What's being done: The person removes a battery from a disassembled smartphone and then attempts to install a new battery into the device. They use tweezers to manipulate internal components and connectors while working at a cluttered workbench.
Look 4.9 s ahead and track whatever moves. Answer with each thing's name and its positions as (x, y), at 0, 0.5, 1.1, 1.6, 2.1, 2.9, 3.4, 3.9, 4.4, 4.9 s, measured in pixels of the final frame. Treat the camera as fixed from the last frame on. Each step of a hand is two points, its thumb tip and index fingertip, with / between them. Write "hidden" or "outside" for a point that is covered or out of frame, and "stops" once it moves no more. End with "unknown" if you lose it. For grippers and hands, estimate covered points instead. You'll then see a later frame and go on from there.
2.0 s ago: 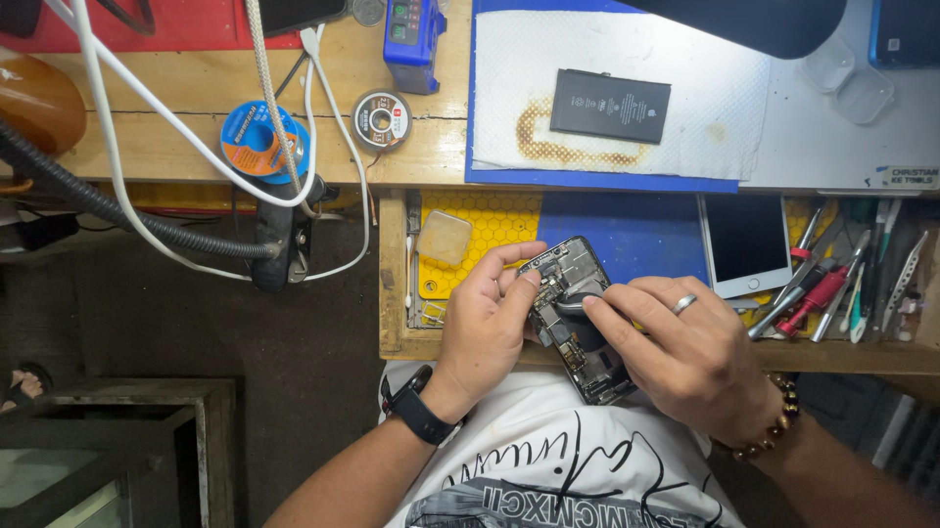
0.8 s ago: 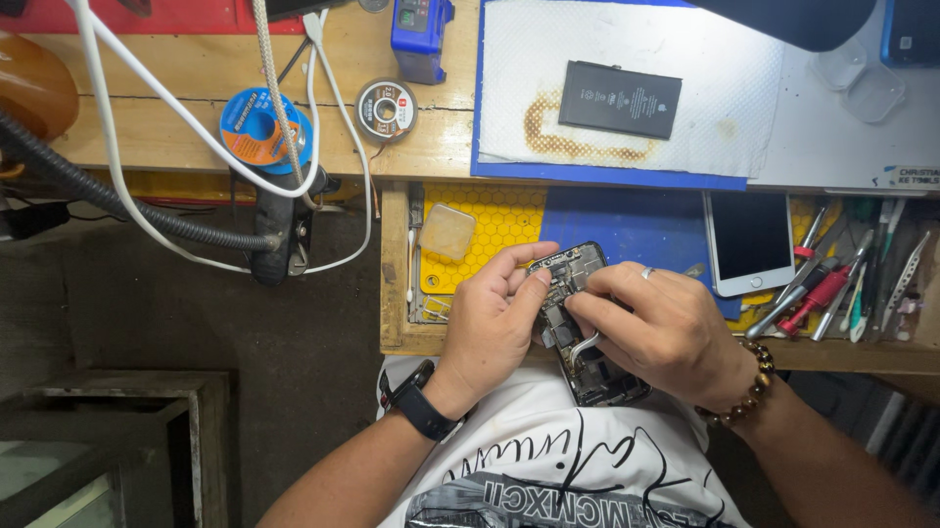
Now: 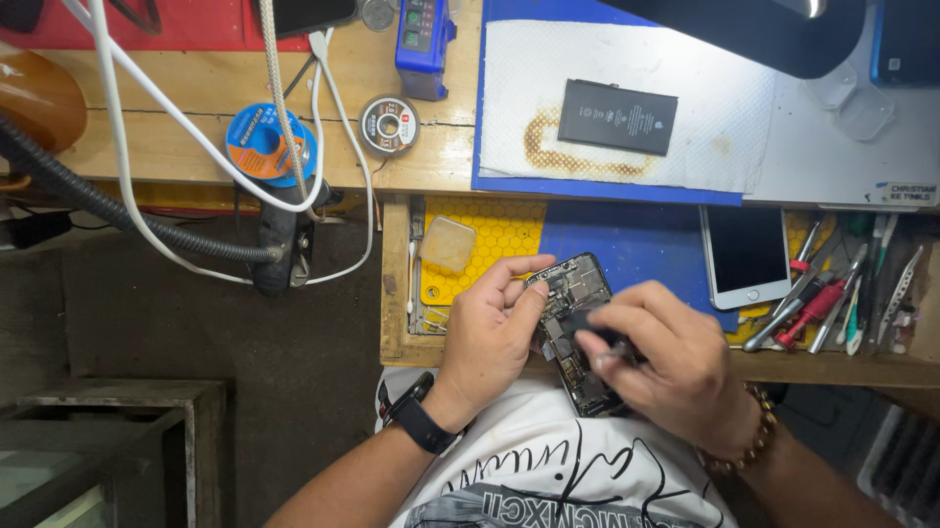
opened smartphone with exposed internals: (583, 333) (585, 321) (589, 318) (590, 317) (592, 319) (593, 315) (593, 314) (593, 316) (589, 306) (591, 320)
curved metal tweezers: (624, 351) (614, 382) (615, 384) (620, 385) (622, 384) (618, 371) (618, 364) (618, 364) (636, 360) (666, 370)
left hand: (544, 285)/(554, 266) (540, 288)/(545, 261) (541, 288)/(549, 259) (542, 287)/(550, 259) (542, 286)/(551, 261) (537, 285)/(552, 259) (533, 283)/(553, 258) (533, 285)/(553, 259) (544, 295)/(544, 249) (541, 290)/(547, 247)
right hand: (577, 347)/(595, 323) (567, 373)/(590, 341) (569, 364)/(588, 341) (573, 360)/(592, 339) (575, 362)/(594, 342) (575, 356)/(592, 337) (576, 352)/(592, 338) (578, 354)/(591, 340) (581, 361)/(607, 326) (629, 368)/(636, 336)

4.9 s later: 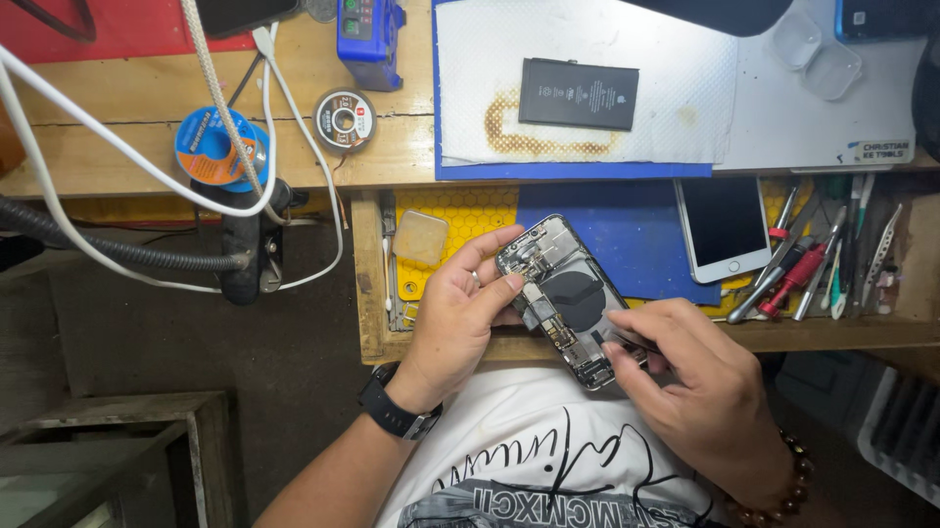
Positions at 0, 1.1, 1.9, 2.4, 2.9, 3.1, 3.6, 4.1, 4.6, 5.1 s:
curved metal tweezers: (646, 348) (660, 321) (612, 349) (608, 367) (603, 368) (603, 371) (606, 374) stops
left hand: (518, 275)/(522, 230) (517, 273)/(520, 225) (517, 276)/(524, 231) (520, 276)/(527, 233) (521, 277)/(527, 235) (524, 282)/(527, 237) (544, 325)/(534, 239) (544, 319)/(537, 237) stops
right hand: (610, 348)/(614, 315) (638, 328)/(630, 293) (624, 370)/(604, 333) (606, 381)/(590, 343) (604, 383)/(588, 349) (604, 388)/(589, 353) (608, 390)/(595, 355) (604, 388)/(593, 353) (601, 392)/(594, 357) (602, 394)/(598, 361)

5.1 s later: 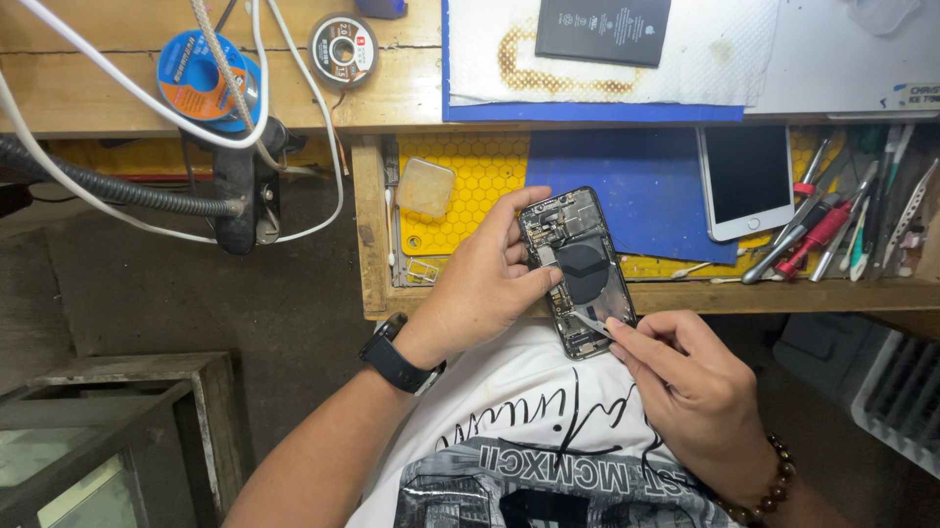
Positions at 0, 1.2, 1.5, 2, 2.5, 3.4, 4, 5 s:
curved metal tweezers: (621, 340) (639, 333) (679, 296) (656, 263) (671, 222) (675, 212) (663, 194) (693, 198)
left hand: (557, 275)/(549, 194) (558, 270)/(548, 192) (558, 265)/(553, 187) (539, 217)/(551, 187) (548, 223)/(557, 203) (545, 224)/(553, 199) (553, 236)/(560, 199) (568, 237)/(561, 200)
right hand: (617, 355)/(614, 320) (635, 342)/(640, 313) (639, 299)/(654, 268) (600, 285)/(608, 252) (619, 231)/(619, 218) (615, 229)/(625, 206) (598, 222)/(619, 180) (646, 213)/(634, 201)

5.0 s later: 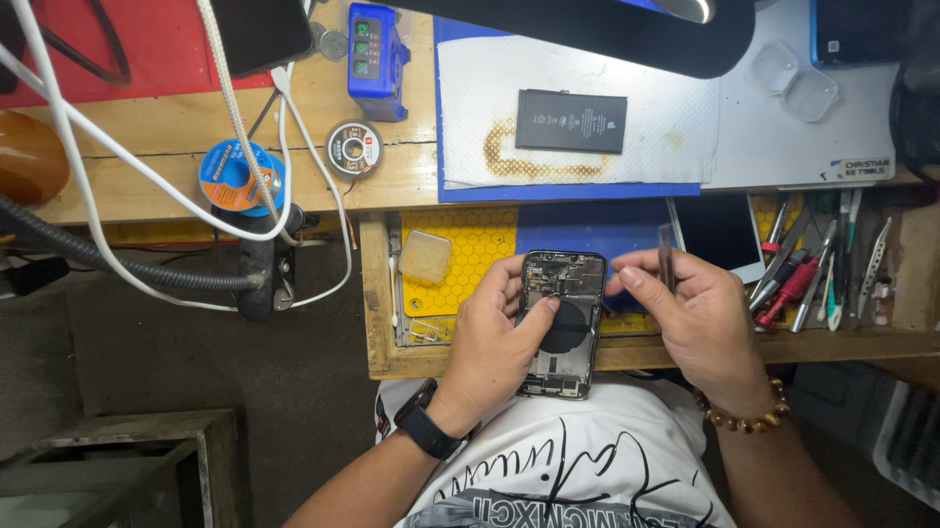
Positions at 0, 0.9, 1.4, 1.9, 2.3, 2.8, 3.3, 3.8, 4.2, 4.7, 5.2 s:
opened smartphone with exposed internals: (560, 324) (556, 319) (552, 320) (551, 315) (555, 318) (553, 314) (582, 322) (570, 285) (573, 275) (581, 268) (578, 262)
curved metal tweezers: (667, 264) (616, 320) (614, 316) (619, 320) (635, 302) (628, 295) (643, 278) (676, 219) (658, 194) (640, 201) (619, 224)
left hand: (555, 301)/(548, 266) (563, 292)/(540, 255) (554, 289)/(531, 253) (554, 284)/(524, 237) (554, 282)/(520, 242) (550, 283)/(514, 245) (557, 284)/(541, 245) (539, 245)/(528, 231) (534, 239)/(527, 219) (540, 232)/(530, 215) (530, 237)/(522, 206)
right hand: (625, 278)/(615, 265) (585, 302)/(600, 301) (579, 300)/(590, 289) (580, 308)/(593, 304) (585, 305)/(595, 294) (589, 291)/(595, 278) (595, 289)/(594, 280) (618, 232)/(607, 229) (606, 221)/(598, 218) (598, 226)/(602, 213) (604, 234)/(608, 211)

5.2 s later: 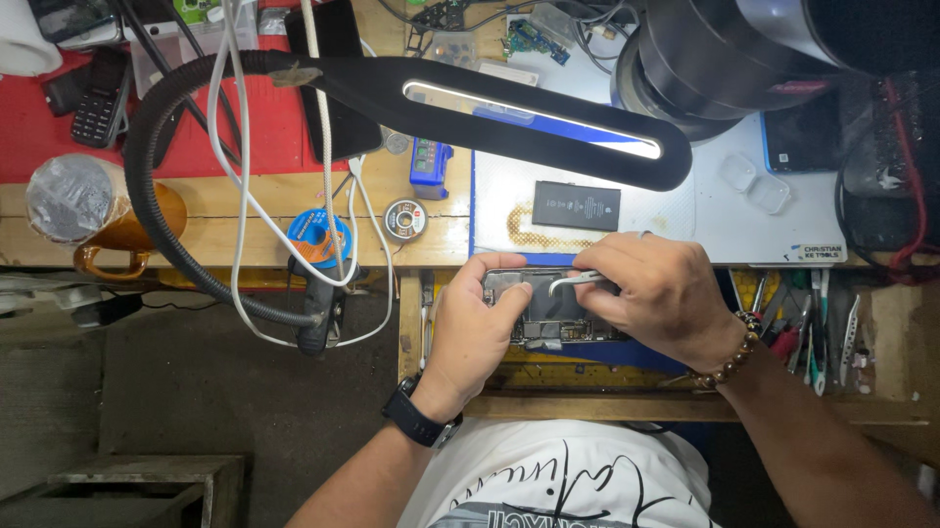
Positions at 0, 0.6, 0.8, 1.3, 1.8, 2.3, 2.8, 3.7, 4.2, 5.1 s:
opened smartphone with exposed internals: (564, 308) (561, 306) (551, 296) (535, 297) (532, 302) (542, 323) (543, 335) (544, 347) (545, 352) (544, 357)
curved metal tweezers: (592, 279) (591, 275) (593, 268) (604, 252) (616, 236) (597, 269) (587, 275) (603, 292) (597, 294) (587, 300)
left hand: (529, 287)/(523, 266) (534, 296)/(528, 266) (535, 317)/(507, 249) (521, 309)/(478, 247) (509, 306)/(480, 245) (523, 311)/(519, 257) (522, 308)/(528, 272) (536, 321)/(539, 287) (538, 322)/(544, 291) (540, 327)/(548, 295)
right hand: (582, 286)/(584, 269) (572, 275)/(575, 269) (569, 267)/(573, 262) (580, 251)/(583, 244) (582, 240)/(591, 212) (557, 280)/(566, 257) (550, 281)/(552, 263) (565, 300)/(566, 284) (564, 298)/(568, 288) (563, 305)/(557, 296)

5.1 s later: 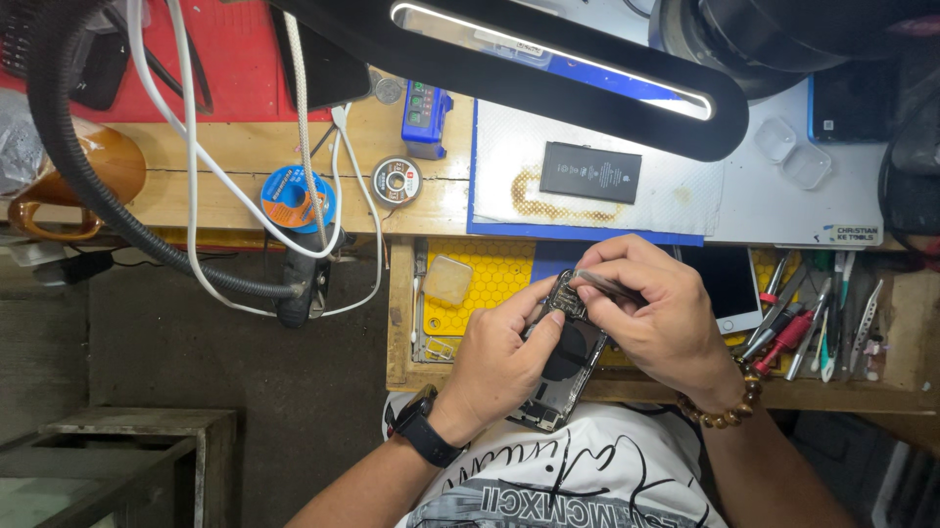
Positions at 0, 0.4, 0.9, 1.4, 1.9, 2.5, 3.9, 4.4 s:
opened smartphone with exposed internals: (560, 349) (562, 351) (564, 350) (564, 350) (568, 343) (567, 321) (564, 328) (560, 336)
curved metal tweezers: (613, 287) (597, 326) (605, 328) (630, 314) (611, 295) (624, 283) (602, 318) (594, 325)
left hand: (558, 316)/(568, 278) (559, 318)/(566, 281) (560, 330)/(572, 286) (559, 335)/(567, 288) (556, 327)/(567, 285) (542, 334)/(547, 288) (536, 320)/(553, 297) (537, 313)/(552, 302)
right hand: (584, 292)/(578, 280) (591, 324)/(575, 290) (598, 329)/(584, 290) (602, 311)/(592, 287) (581, 312)/(588, 268) (591, 292)/(605, 257) (583, 316)/(584, 282) (579, 322)/(573, 294)

